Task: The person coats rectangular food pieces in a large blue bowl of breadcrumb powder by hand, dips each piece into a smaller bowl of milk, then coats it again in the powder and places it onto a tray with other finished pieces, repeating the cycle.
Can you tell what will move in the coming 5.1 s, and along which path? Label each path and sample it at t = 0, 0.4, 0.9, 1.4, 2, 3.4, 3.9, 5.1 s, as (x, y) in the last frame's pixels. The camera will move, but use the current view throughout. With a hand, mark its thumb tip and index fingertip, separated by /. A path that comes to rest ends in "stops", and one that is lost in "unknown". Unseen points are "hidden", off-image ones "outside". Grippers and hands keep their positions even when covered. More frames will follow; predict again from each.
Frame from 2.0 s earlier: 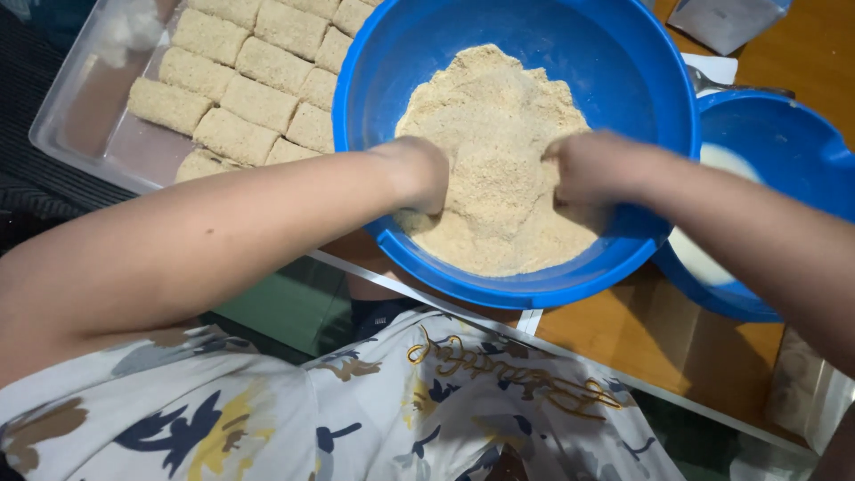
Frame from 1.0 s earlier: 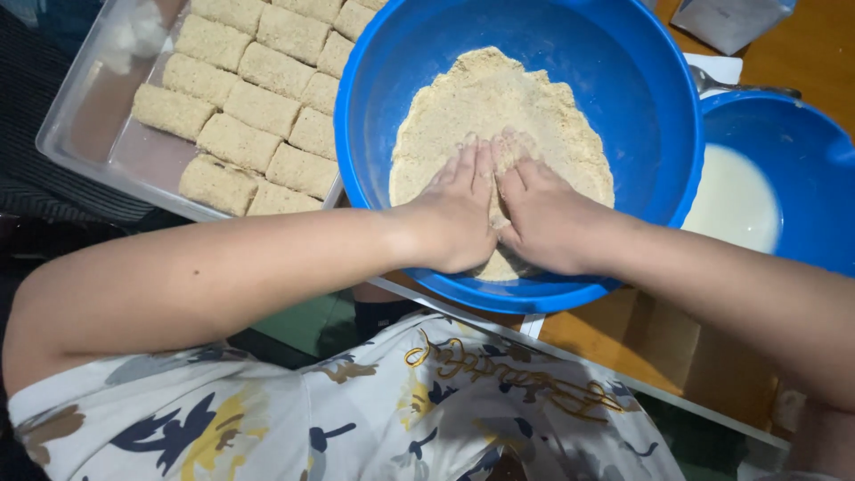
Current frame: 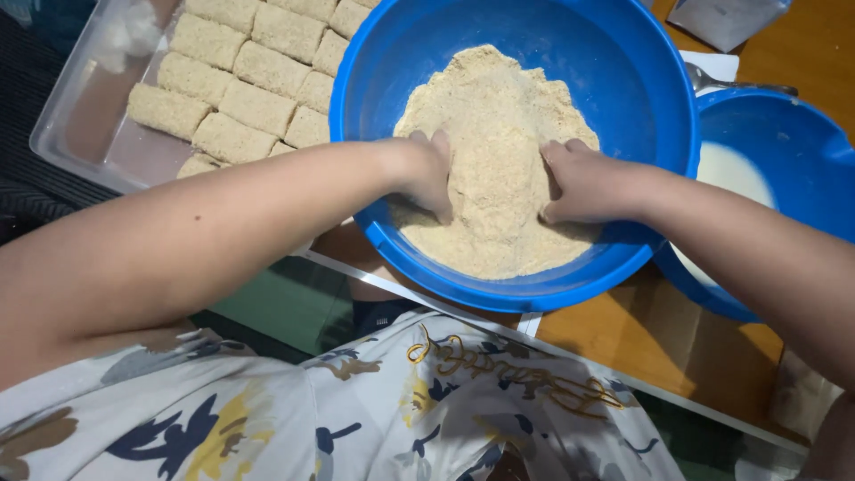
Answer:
breadcrumb-coated roll: hidden hidden hidden (496, 151) (497, 145) (506, 131) (511, 132) (499, 152)
left hand: (443, 224)/(429, 149) (485, 145)/(467, 164) (475, 94)/(460, 137) (478, 141)/(478, 105) (475, 183)/(478, 138) (465, 127)/(460, 73) (493, 82)/(484, 106) (470, 161)/(475, 129)
right hand: (545, 216)/(549, 168) (539, 140)/(533, 150) (530, 128)/(518, 139) (519, 144)/(522, 109) (506, 184)/(511, 142) (546, 125)/(547, 107) (538, 89)/(531, 124) (530, 171)/(518, 127)

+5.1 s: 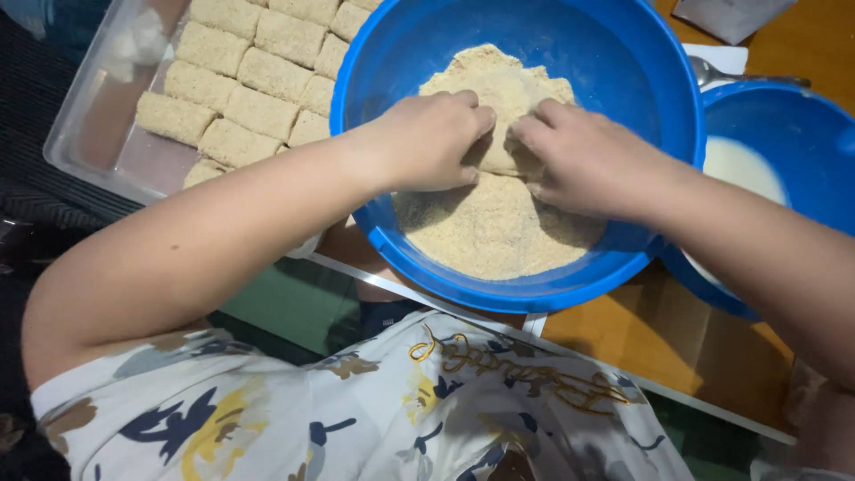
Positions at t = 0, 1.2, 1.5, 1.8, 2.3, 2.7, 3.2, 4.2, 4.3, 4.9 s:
breadcrumb-coated roll: (501, 151) (514, 167) (522, 173) (531, 178) (536, 155) (536, 151) (528, 155) (548, 151) (541, 150) (537, 153)
left hand: (471, 161)/(476, 128) (482, 214)/(492, 148) (466, 233)/(464, 168) (470, 221)/(453, 167) (472, 223)/(456, 170) (473, 227)/(458, 171) (469, 224)/(453, 172) (477, 227)/(462, 173) stops
right hand: (533, 171)/(520, 125) (533, 172)/(538, 156) (538, 181)/(515, 148) (542, 205)/(522, 171) (542, 183)/(522, 143) (549, 167)/(532, 131) (538, 174)/(521, 137) (554, 168)/(535, 133) (542, 174)/(522, 134) (556, 168)/(530, 133)

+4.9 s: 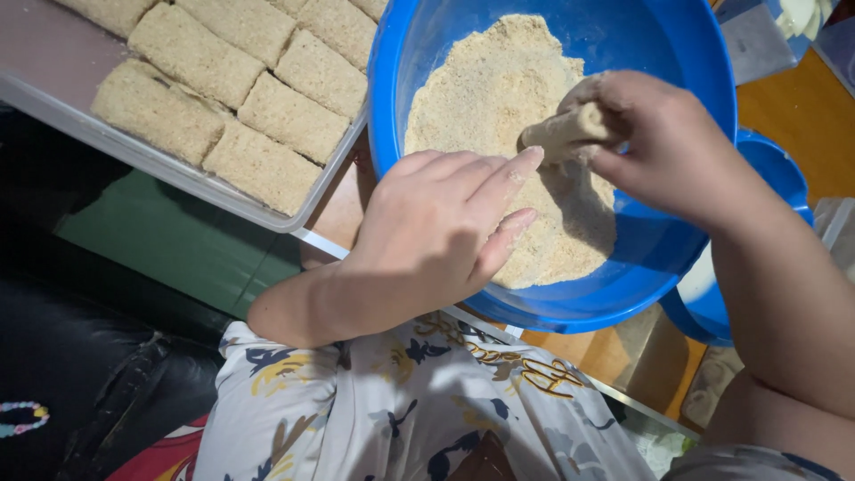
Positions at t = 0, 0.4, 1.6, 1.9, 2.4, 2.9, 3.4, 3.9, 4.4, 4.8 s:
breadcrumb-coated roll: (568, 132) (569, 121) (543, 111) (505, 71) (508, 95) outside outside outside outside outside
left hand: (528, 222)/(535, 151) (525, 218)/(532, 142) (563, 167)/(565, 144) (505, 118)/(518, 85) (493, 114)/(517, 75) outside outside outside outside outside
right hand: (582, 155)/(569, 107) (588, 146)/(578, 95) (618, 144)/(625, 72) (622, 138)/(634, 82) (598, 144)/(608, 96) (586, 150)/(591, 104) (562, 143)/(566, 103) (557, 145)/(562, 110) stops

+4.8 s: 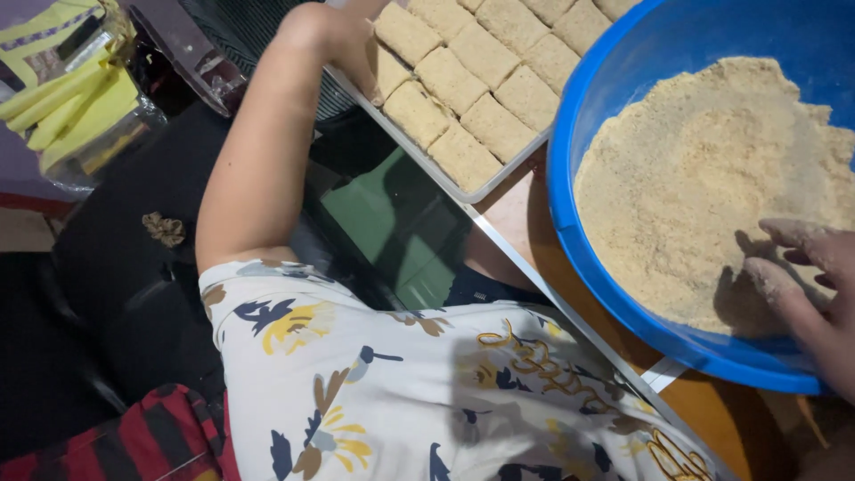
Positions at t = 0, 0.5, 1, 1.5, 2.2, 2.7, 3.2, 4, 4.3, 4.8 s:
breadcrumb-coated roll: (389, 72) (394, 79) (404, 72) (396, 78) (399, 95) (399, 95) hidden hidden hidden hidden
left hand: (370, 97)/(362, 70) (368, 106)/(367, 59) (371, 95)/(374, 49) (378, 56)/(384, 38) (410, 32)/(400, 6) (690, 304)/(681, 297) (683, 308)/(692, 292) (656, 301)/(673, 266) (658, 306)/(679, 270) (674, 311)/(692, 278)
right hand: (756, 269)/(777, 232) (757, 263)/(771, 218) (766, 255)/(771, 216) (758, 256)/(774, 210) (767, 253)/(780, 213) (851, 326)/outside unknown

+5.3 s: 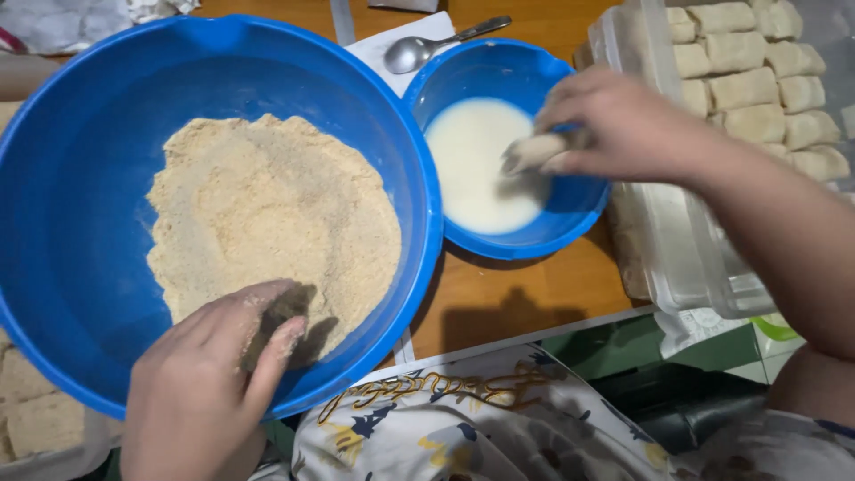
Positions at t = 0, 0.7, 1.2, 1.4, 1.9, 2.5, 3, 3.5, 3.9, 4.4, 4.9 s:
pale wrapped roll: (538, 151) (491, 154) (493, 158) (496, 169) (494, 145) (498, 148) (503, 182) (495, 156) (499, 163) (496, 183) (499, 155)
left hand: (294, 322)/(284, 294) (295, 349)/(280, 311) (298, 343)/(279, 309) (300, 343)/(282, 308) stops
right hand: (559, 170)/(547, 127) (511, 165)/(500, 144) (510, 170)/(498, 136) (510, 186)/(501, 150) (511, 164)/(502, 125) (510, 173)/(500, 126) (520, 199)/(502, 155) (516, 177)/(500, 135) (518, 177)/(499, 136) (516, 199)/(485, 164) (508, 180)/(490, 142)

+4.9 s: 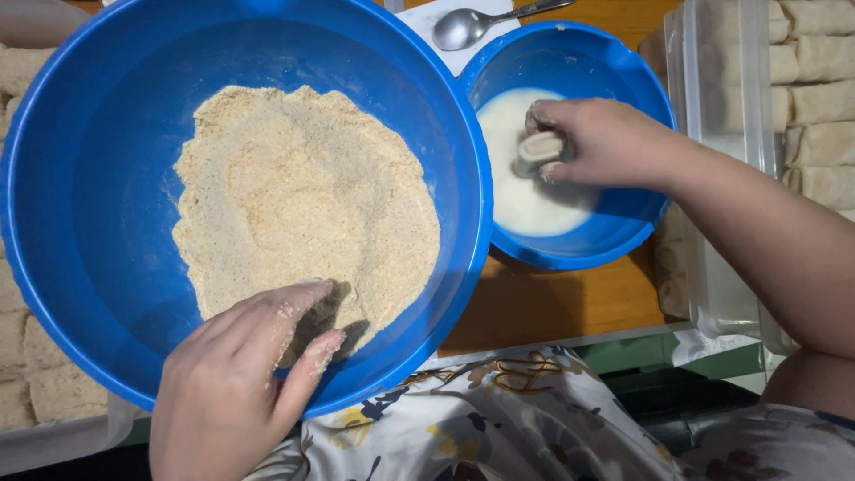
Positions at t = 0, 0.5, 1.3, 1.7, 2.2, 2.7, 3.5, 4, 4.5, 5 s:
pale wrapped roll: (538, 151) (531, 155) (579, 105) (567, 119) (570, 117) (516, 102) (267, 202) stops
left hand: (335, 333)/(316, 296) (335, 333)/(315, 295) (341, 332)/(321, 295) (356, 332)/(335, 293) (355, 336)/(332, 299) (273, 399)/(264, 384) (206, 121)/(196, 121) (227, 62)/(166, 71) (213, 46)/(224, 72) (201, 35)/(213, 58)
right hand: (547, 179)/(533, 137) (539, 181)/(521, 141) (626, 127)/(595, 71) (595, 144)/(582, 88) (593, 141)/(591, 94) (516, 146)/(479, 78) (274, 144)/(262, 108) (230, 46)/(253, 78) (219, 56)/(210, 88) (213, 28)/(210, 66)

